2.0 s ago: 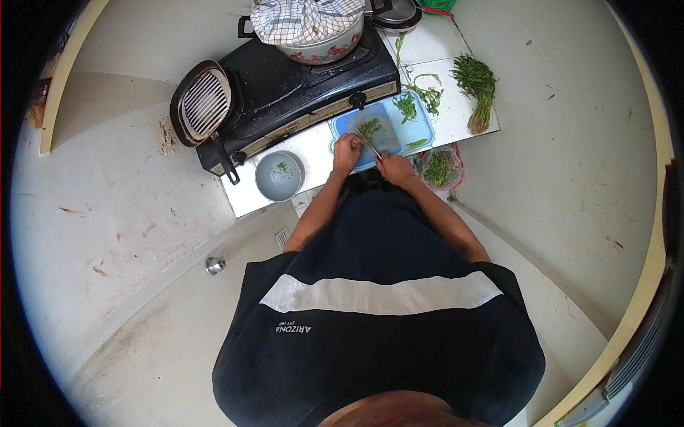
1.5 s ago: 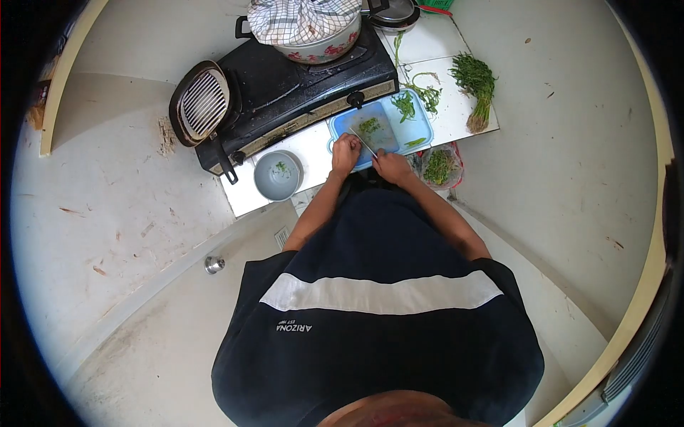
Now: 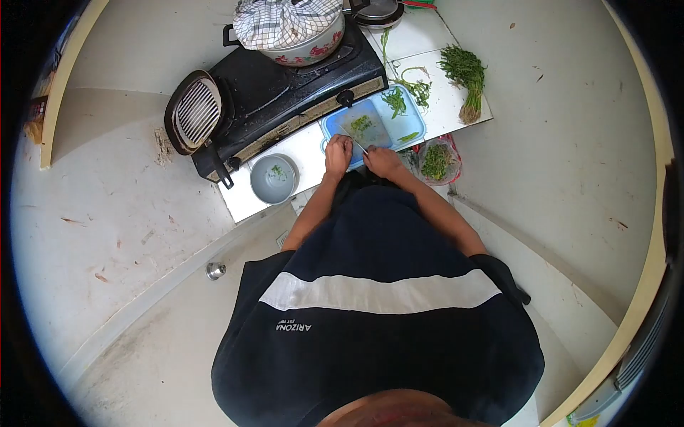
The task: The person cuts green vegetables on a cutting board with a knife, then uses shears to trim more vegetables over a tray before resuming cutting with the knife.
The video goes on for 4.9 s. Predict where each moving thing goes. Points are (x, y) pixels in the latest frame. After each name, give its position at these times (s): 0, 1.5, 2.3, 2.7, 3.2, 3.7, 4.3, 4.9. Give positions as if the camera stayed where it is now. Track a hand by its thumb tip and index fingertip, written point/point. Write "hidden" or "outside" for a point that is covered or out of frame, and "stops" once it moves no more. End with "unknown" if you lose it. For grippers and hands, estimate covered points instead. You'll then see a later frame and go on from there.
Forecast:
right hand: (363, 156)/(373, 155) (366, 154)/(376, 153) (368, 159)/(377, 157) (368, 157)/(377, 156) (369, 160)/(378, 159) (372, 164)/(381, 163) (368, 163)/(378, 165) (374, 165)/(383, 167)

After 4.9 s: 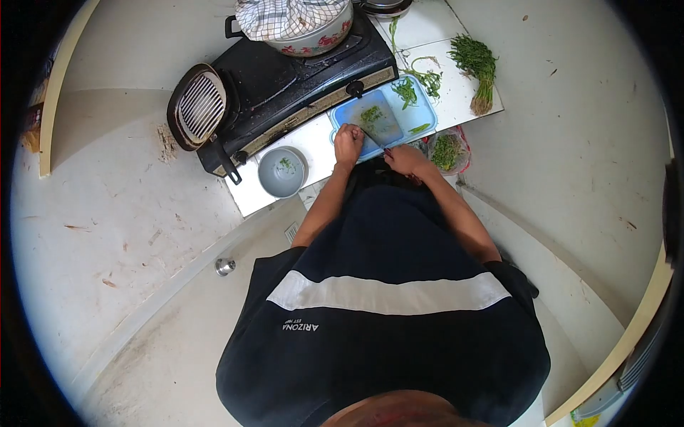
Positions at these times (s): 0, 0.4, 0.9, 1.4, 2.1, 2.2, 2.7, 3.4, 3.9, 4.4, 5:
left hand: (360, 134)/(358, 132) (360, 133)/(358, 132) (361, 133)/(358, 133) (360, 133)/(358, 132) (361, 134)/(358, 132) (360, 133)/(358, 132) (360, 134)/(358, 133) (359, 132)/(357, 132) (358, 132)/(356, 131) (350, 136)/(352, 131) (361, 142)/(369, 118)
right hand: (386, 157)/(395, 159) (381, 156)/(389, 157) (382, 159)/(390, 160) (384, 158)/(391, 159) (385, 160)/(390, 160) (386, 161)/(390, 161) (383, 159)/(393, 160) (378, 157)/(386, 158) (382, 159)/(390, 160) (383, 157)/(393, 157) (387, 144)/(396, 142)

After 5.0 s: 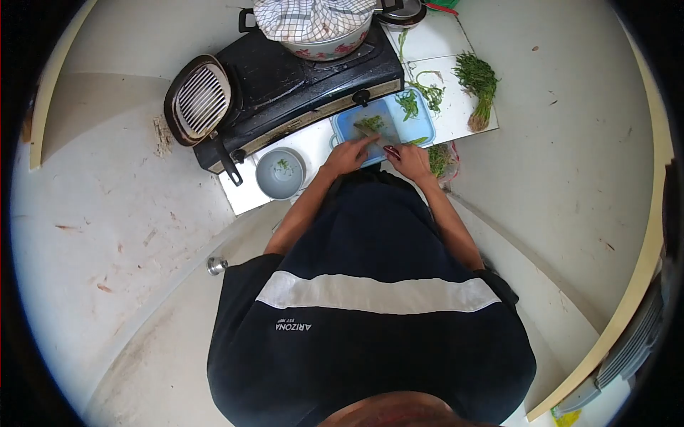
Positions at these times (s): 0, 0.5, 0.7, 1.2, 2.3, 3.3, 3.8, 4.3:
red-handled kitchen knife: (384, 145) (393, 145) (407, 149) (432, 170) (431, 169) (395, 146) (375, 144) (386, 148)
short green stem pieces: (418, 141) (418, 141) (418, 141) (423, 139) (420, 138) (374, 130) (352, 129) (358, 137)
left hand: (365, 152)/(375, 129) (356, 138)/(362, 118) (371, 139)/(375, 128) (418, 141)/(420, 137) (419, 141)/(418, 136) (379, 138)/(377, 123) (357, 138)/(348, 120) (358, 144)/(359, 135)
right hand: (388, 155)/(397, 154) (401, 164)/(409, 164) (407, 167)/(413, 173) (425, 180)/(423, 188) (425, 179)/(424, 189) (398, 161)/(404, 161) (380, 157)/(386, 153) (390, 162)/(397, 162)

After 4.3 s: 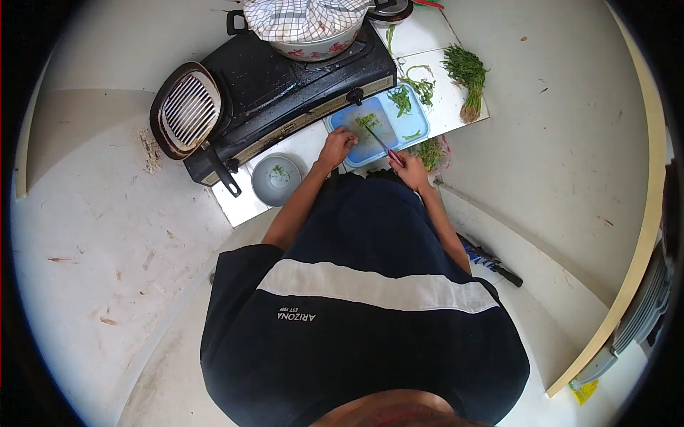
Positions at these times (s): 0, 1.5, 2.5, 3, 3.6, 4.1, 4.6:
red-handled kitchen knife: (384, 145) (372, 153) (364, 146) stops
right hand: (389, 160)/(395, 159) (375, 166)/(384, 165) (366, 157)/(376, 156) stops

